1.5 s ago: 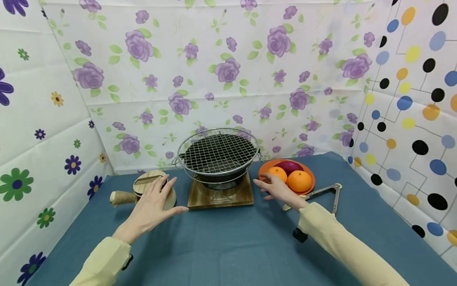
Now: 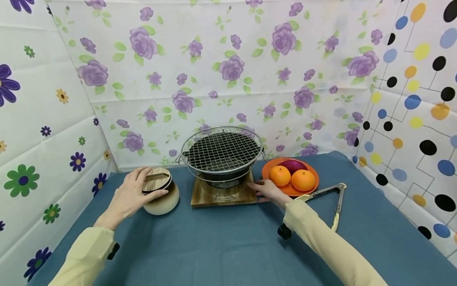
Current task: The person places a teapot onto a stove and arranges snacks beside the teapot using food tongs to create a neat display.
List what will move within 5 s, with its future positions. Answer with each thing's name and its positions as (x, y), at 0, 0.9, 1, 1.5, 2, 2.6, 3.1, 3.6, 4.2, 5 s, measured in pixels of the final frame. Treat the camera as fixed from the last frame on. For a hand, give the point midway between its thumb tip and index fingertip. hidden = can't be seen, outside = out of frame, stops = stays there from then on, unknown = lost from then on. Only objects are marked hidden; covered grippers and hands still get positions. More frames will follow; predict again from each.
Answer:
left hand: (158, 179) (138, 181) (137, 182) (136, 188) (140, 191) (143, 194) (142, 195) (141, 195) (141, 197) (142, 200)

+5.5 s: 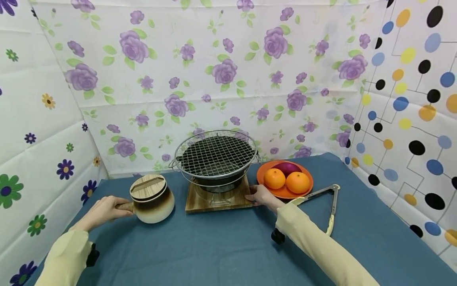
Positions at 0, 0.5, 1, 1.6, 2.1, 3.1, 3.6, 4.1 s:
ceramic teapot with wooden lid: (151, 199) (149, 196) (149, 195) (146, 193) (144, 185) (136, 165) (145, 160) (150, 151)
left hand: (134, 206) (130, 206) (129, 204) (126, 204) (122, 197) (116, 179) (124, 173) (126, 167)

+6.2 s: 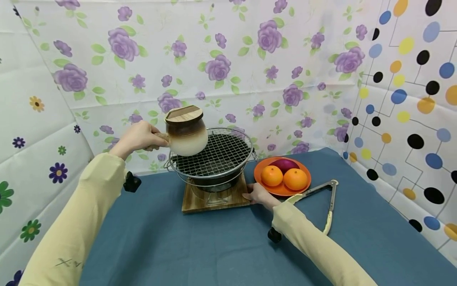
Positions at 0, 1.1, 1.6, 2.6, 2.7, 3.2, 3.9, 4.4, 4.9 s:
ceramic teapot with wooden lid: (186, 132) (194, 131) stops
left hand: (164, 146) (174, 144) (175, 145) (175, 146) (175, 146) (174, 146) (176, 141) (171, 134) (160, 132)

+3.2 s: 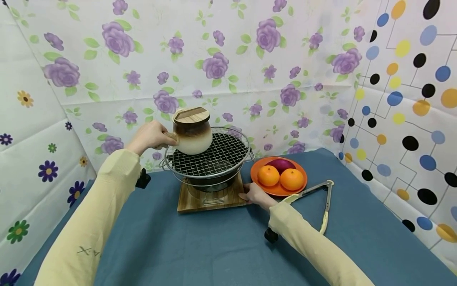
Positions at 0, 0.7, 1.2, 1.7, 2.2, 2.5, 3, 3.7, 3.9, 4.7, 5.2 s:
left hand: (170, 145) (172, 140) (167, 133) (156, 131) (154, 134) (152, 139) (153, 145) (153, 159) (156, 165) (168, 188) (171, 200)

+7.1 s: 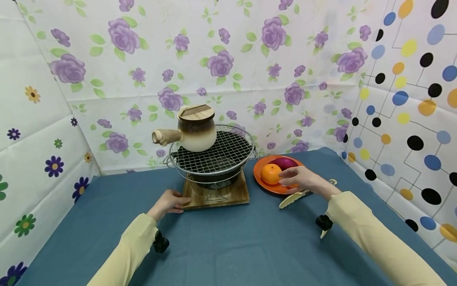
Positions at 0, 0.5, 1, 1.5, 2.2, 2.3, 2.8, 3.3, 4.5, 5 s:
metal tongs with cream tips: (303, 194) (303, 194) (303, 194) (303, 194) (303, 194) (303, 194) (320, 198) (320, 199) (320, 170) (319, 156)
right hand: (276, 178) (292, 177) (307, 180) (318, 184) (321, 191) (321, 191) (319, 192) (319, 192) (313, 176) (318, 167)

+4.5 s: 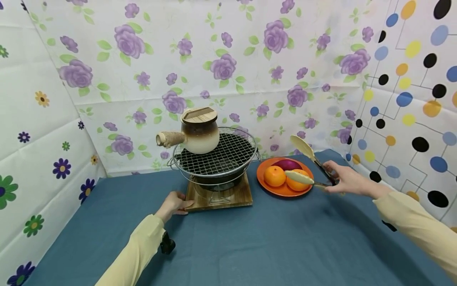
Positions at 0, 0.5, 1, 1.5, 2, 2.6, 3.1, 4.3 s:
metal tongs with cream tips: (316, 170) (315, 156) (314, 161) (317, 165) (319, 168) (323, 176) (324, 180) (324, 184)
right hand: (316, 177) (322, 169) (318, 165) (321, 173) (322, 172) (328, 179) (328, 182) (329, 184)

